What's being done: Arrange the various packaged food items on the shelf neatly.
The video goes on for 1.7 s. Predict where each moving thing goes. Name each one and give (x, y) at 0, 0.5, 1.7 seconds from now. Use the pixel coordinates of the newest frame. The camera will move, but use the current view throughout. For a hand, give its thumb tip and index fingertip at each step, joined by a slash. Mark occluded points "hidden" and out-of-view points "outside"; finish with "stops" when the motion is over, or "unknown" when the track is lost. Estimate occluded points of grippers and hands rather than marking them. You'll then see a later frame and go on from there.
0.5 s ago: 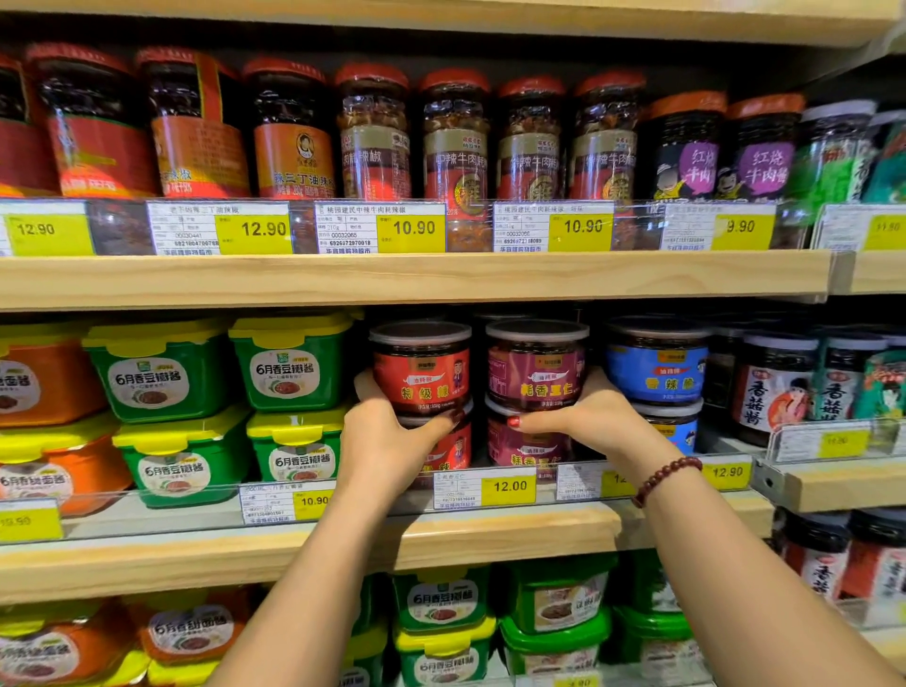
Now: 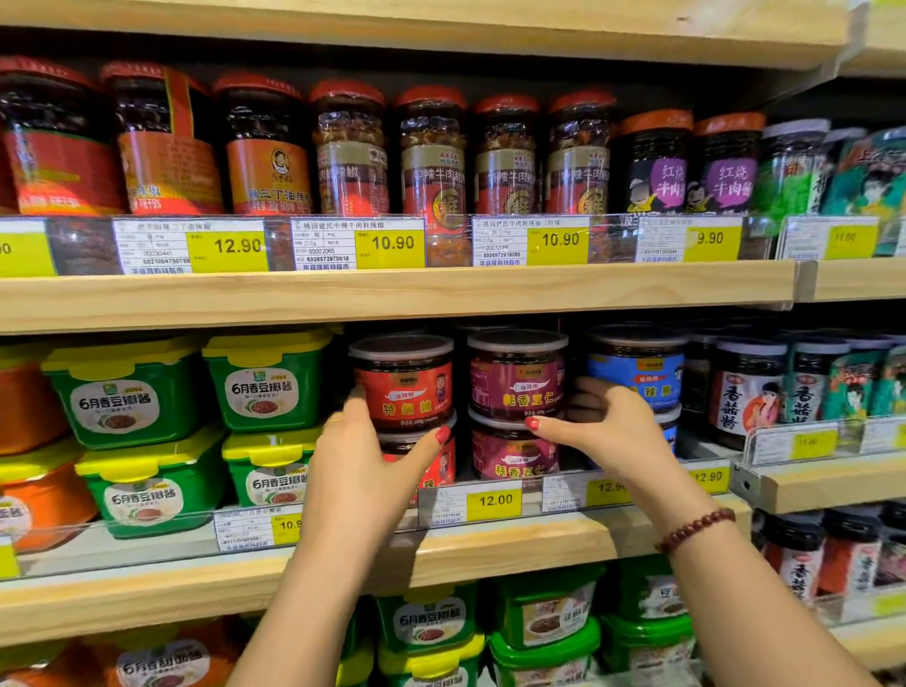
blue-label sauce jar: (651, 432) (628, 438) (621, 435)
left hand: (439, 426)/(379, 396) (559, 410)/(477, 368) (541, 416)/(484, 404)
right hand: (525, 426)/(558, 383) (626, 416)/(688, 395) (606, 410)/(650, 386)

